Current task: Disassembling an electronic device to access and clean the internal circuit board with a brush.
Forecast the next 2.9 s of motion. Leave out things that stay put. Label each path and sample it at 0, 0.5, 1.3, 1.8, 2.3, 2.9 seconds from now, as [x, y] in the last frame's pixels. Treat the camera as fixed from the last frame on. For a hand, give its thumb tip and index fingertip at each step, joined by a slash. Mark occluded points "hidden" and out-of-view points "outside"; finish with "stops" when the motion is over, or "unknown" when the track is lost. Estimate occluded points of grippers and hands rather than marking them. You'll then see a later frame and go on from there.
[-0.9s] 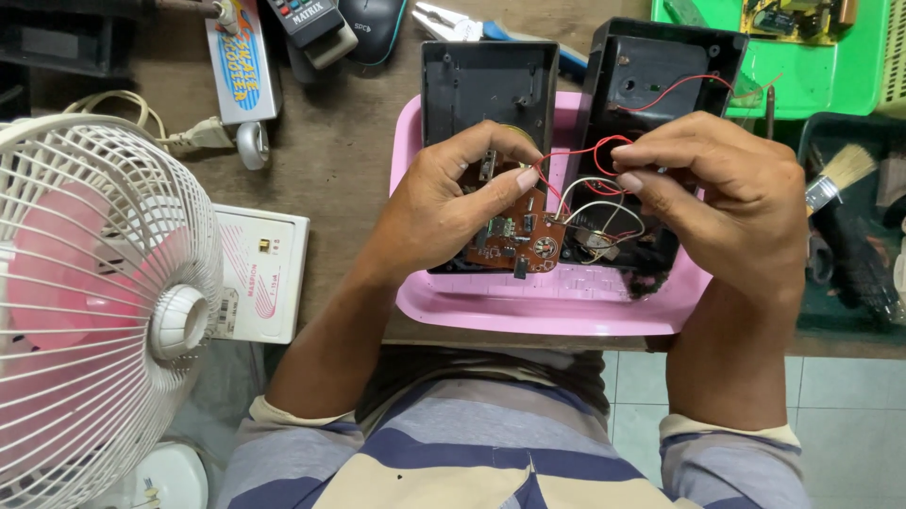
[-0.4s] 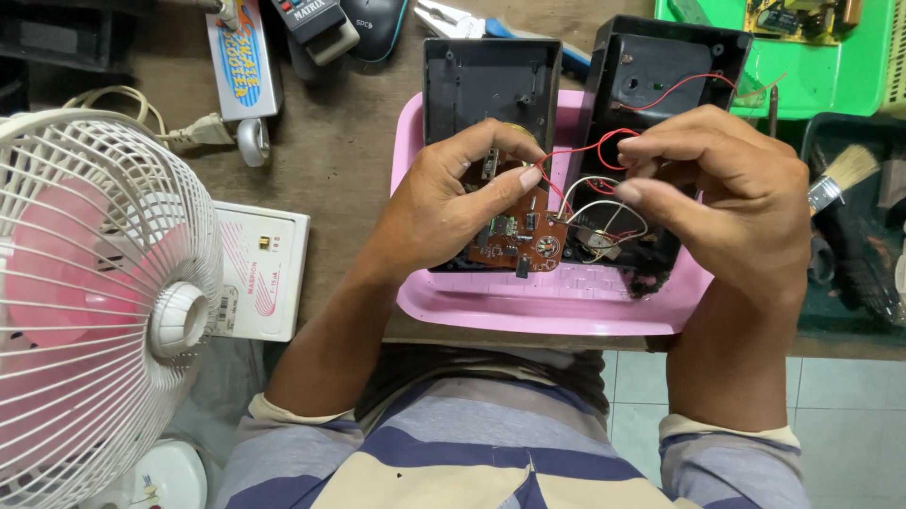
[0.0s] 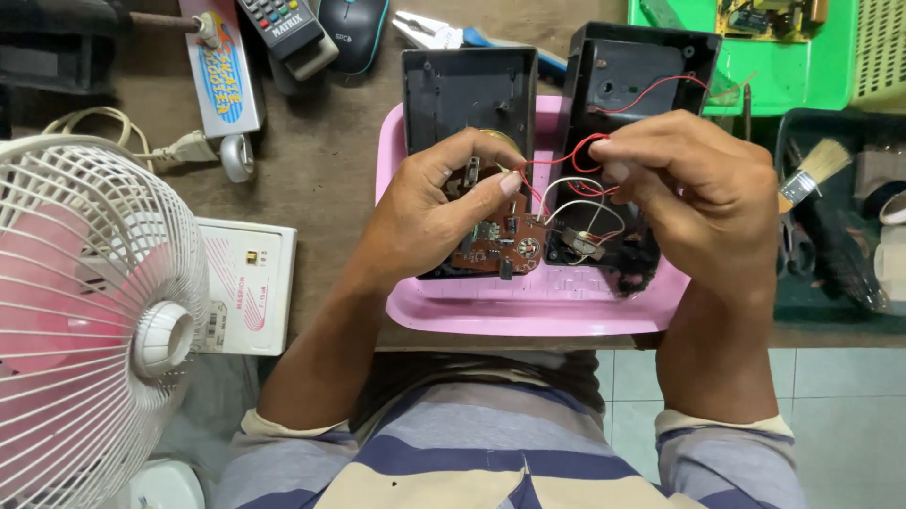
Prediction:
brown circuit board: [501, 238] [492, 261] [493, 244] stops
looped red wire: [579, 150] [501, 201] [474, 181] [478, 174] stops
wooden-handled paintbrush: [797, 187] [797, 187] [797, 187] [796, 197] [797, 169] [797, 163]
left hand: [514, 178]/[520, 175] [538, 241]/[540, 181] [514, 183]/[517, 187] [513, 172]/[516, 182] [508, 168]/[510, 177] [501, 172]/[502, 181]
right hand: [608, 159]/[600, 153] [545, 203]/[522, 195] [587, 172]/[593, 157] [729, 245]/[729, 243] [727, 242]/[738, 225] [710, 250]/[745, 238]

